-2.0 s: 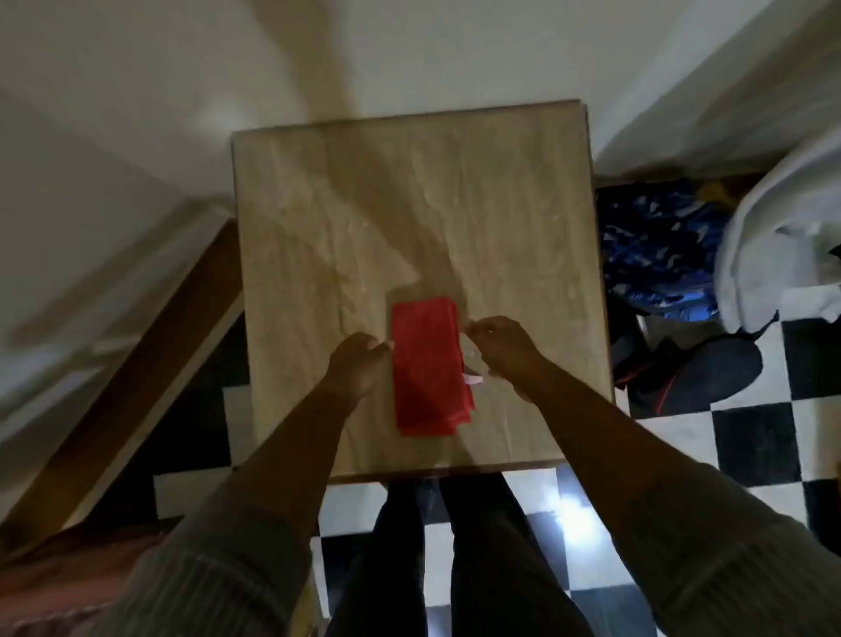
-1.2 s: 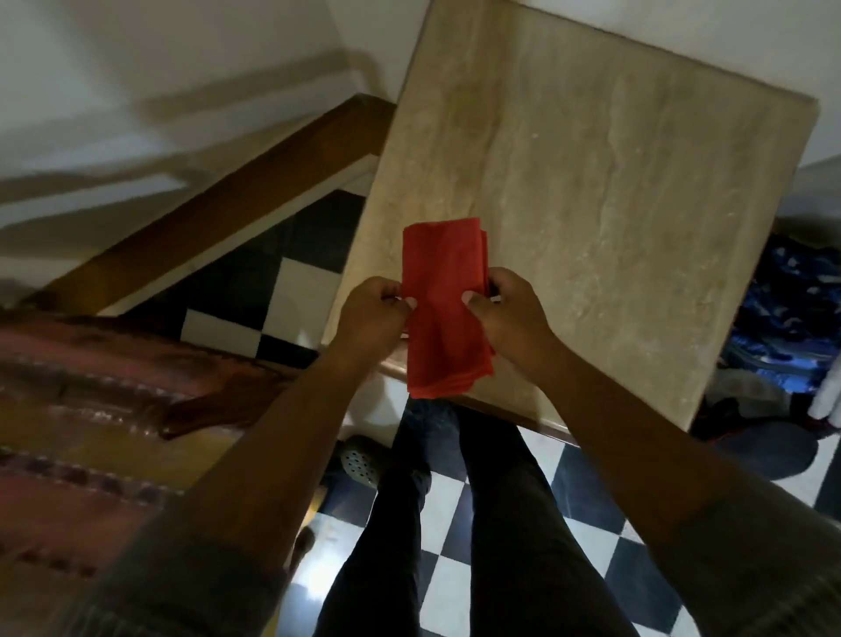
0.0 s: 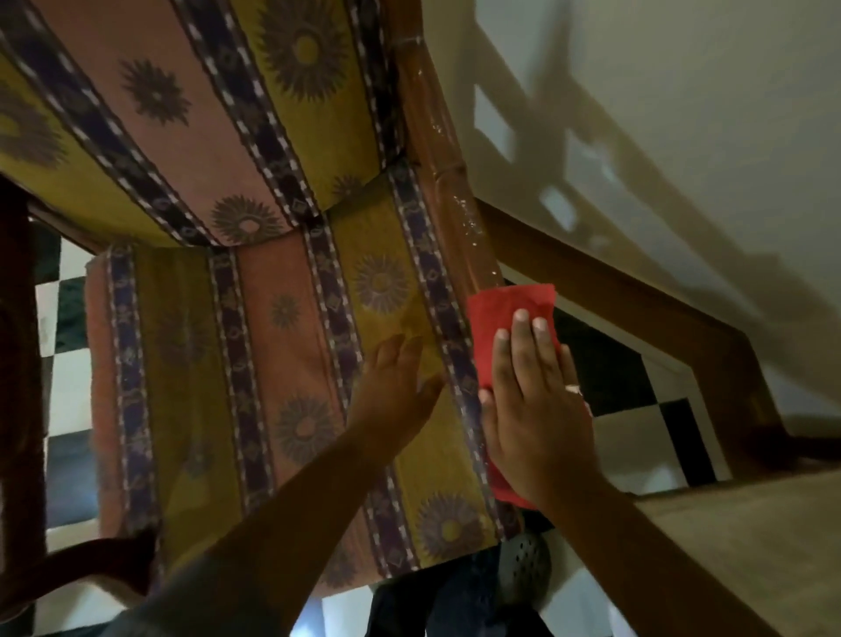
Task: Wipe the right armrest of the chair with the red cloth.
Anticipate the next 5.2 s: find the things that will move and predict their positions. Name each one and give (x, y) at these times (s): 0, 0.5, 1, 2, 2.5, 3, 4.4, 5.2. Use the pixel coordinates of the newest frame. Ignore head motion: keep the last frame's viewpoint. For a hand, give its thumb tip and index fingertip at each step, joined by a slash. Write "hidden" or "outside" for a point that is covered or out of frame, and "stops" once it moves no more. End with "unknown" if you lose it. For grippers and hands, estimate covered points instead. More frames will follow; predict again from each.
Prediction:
folded red cloth: (519, 391) (497, 348) (486, 316) (478, 301) (475, 280) (470, 264) (470, 279) (476, 312)
left hand: (441, 372)/(415, 329) (429, 364)/(394, 306) (415, 373)/(392, 299) (415, 373)/(390, 301) (415, 373)/(392, 305) (414, 373)/(391, 304) (415, 374)/(392, 306) (392, 334)/(383, 273)
right hand: (485, 388)/(507, 332) (468, 332)/(488, 268) (460, 310)/(471, 248) (459, 295)/(465, 236) (453, 276)/(466, 217) (443, 272)/(457, 203) (428, 280)/(439, 215) (458, 302)/(480, 251)

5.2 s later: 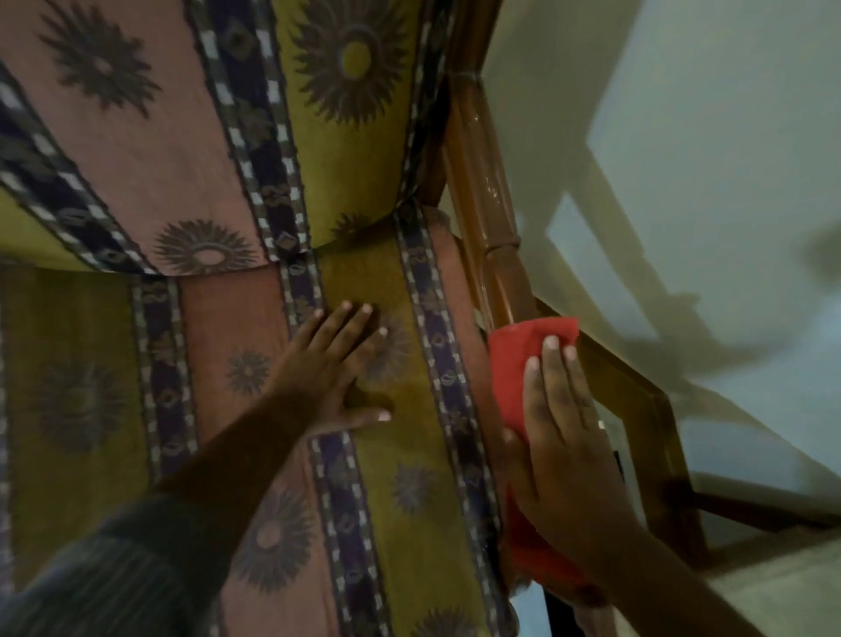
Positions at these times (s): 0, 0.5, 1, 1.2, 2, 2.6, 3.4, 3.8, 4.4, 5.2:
folded red cloth: (544, 448) (484, 217) (486, 220) (475, 166) (482, 183) (499, 257) (512, 316) (518, 336) (533, 402) (541, 434)
left hand: (389, 417)/(377, 333) (385, 389)/(375, 304) (385, 388)/(375, 304) (384, 388)/(375, 303) (383, 387)/(373, 302) (384, 386)/(374, 297) (398, 386)/(365, 299) (398, 405)/(366, 312) (403, 413)/(367, 326) (402, 424)/(367, 335)
right hand: (507, 418)/(533, 355) (454, 194)/(474, 125) (452, 186)/(474, 121) (439, 132)/(464, 64) (432, 180)/(463, 91) (442, 269)/(480, 176) (450, 327)/(494, 228) (467, 346)/(510, 256) (486, 395)/(485, 325) (489, 447)/(483, 387)

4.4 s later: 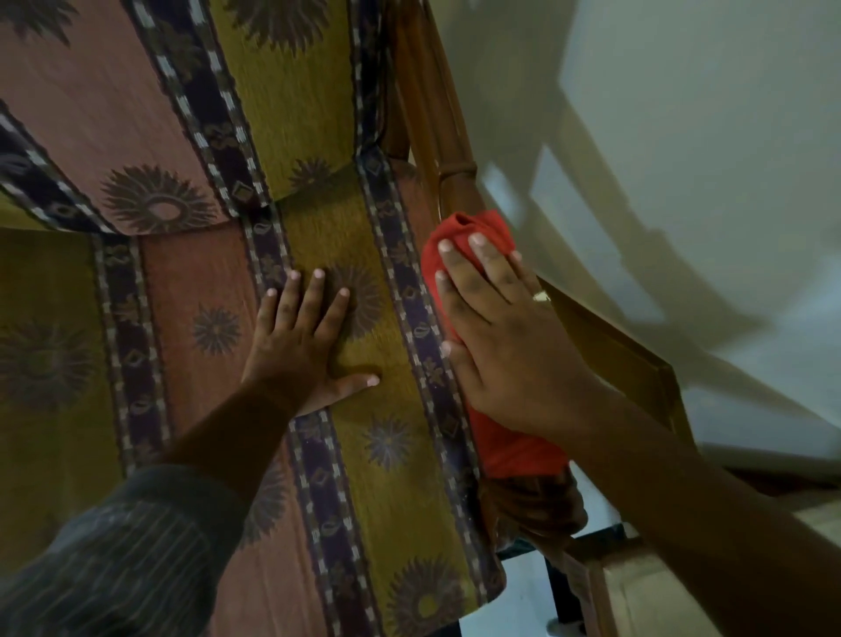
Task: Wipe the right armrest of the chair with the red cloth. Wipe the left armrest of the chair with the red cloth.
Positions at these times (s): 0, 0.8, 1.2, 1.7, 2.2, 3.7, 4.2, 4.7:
folded red cloth: (497, 344) (508, 378) (522, 406) (523, 414) (176, 528) outside outside outside
left hand: (378, 374)/(340, 290) (376, 384)/(339, 298) (376, 392)/(334, 310) (507, 401)/(492, 447) (99, 492)/(109, 549) outside outside outside
right hand: (448, 339)/(444, 267) (454, 394)/(447, 333) (484, 402)/(518, 329) (551, 379)/(528, 411) (200, 469)/(239, 494) (39, 510)/(45, 420) (40, 507)/(47, 420) (33, 511)/(49, 419)

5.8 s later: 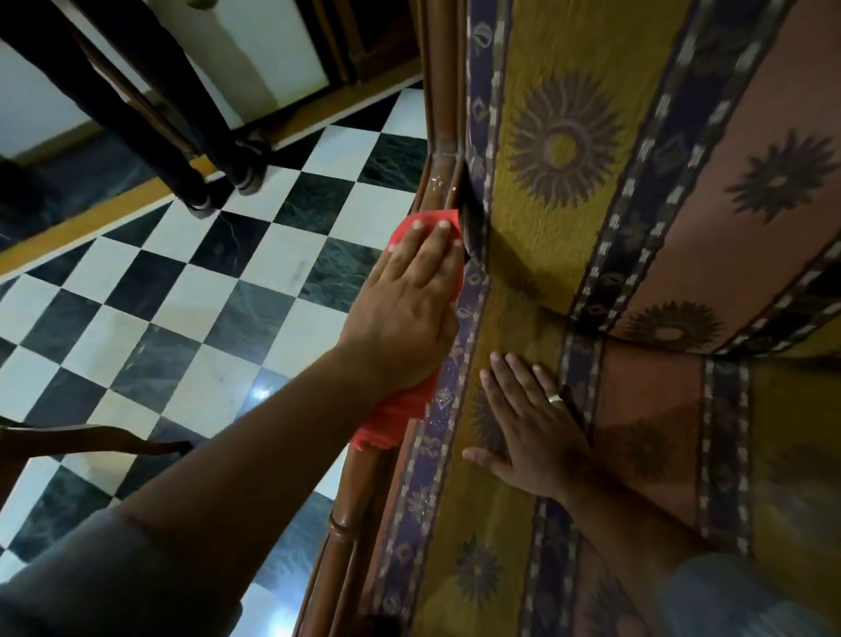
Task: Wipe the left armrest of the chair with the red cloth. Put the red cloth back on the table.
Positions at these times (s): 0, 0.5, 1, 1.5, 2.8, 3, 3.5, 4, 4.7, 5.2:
folded red cloth: (409, 328) (427, 268) (432, 253) (428, 259) (419, 281) (396, 358) (381, 404) (348, 531) (334, 595) hidden
left hand: (455, 301)/(453, 238) (473, 240)/(454, 177) (486, 231)/(438, 159) (486, 259)/(457, 170) (489, 279)/(459, 183) (473, 361)/(441, 258) (454, 395)/(421, 297) (427, 540)/(400, 421) (296, 552)/(294, 571) unknown
right hand: (465, 449)/(492, 374) (464, 448)/(491, 375) (464, 448)/(491, 374) (464, 447)/(491, 374) (465, 447)/(492, 370) (465, 450)/(491, 374) (460, 450)/(496, 379) (458, 478)/(503, 412) (366, 550)/(376, 560) unknown

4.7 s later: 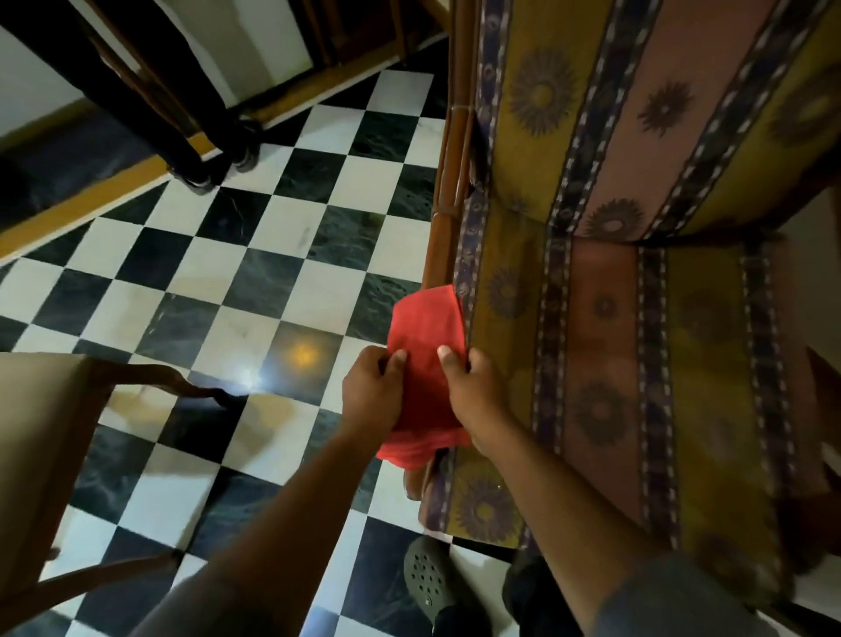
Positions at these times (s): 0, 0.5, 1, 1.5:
folded red cloth: (424, 376) (650, 482) hidden outside
left hand: (400, 350)/(398, 365) (597, 414)/(593, 387) unknown
right hand: (443, 345)/(445, 360) (757, 452)/(752, 415) unknown

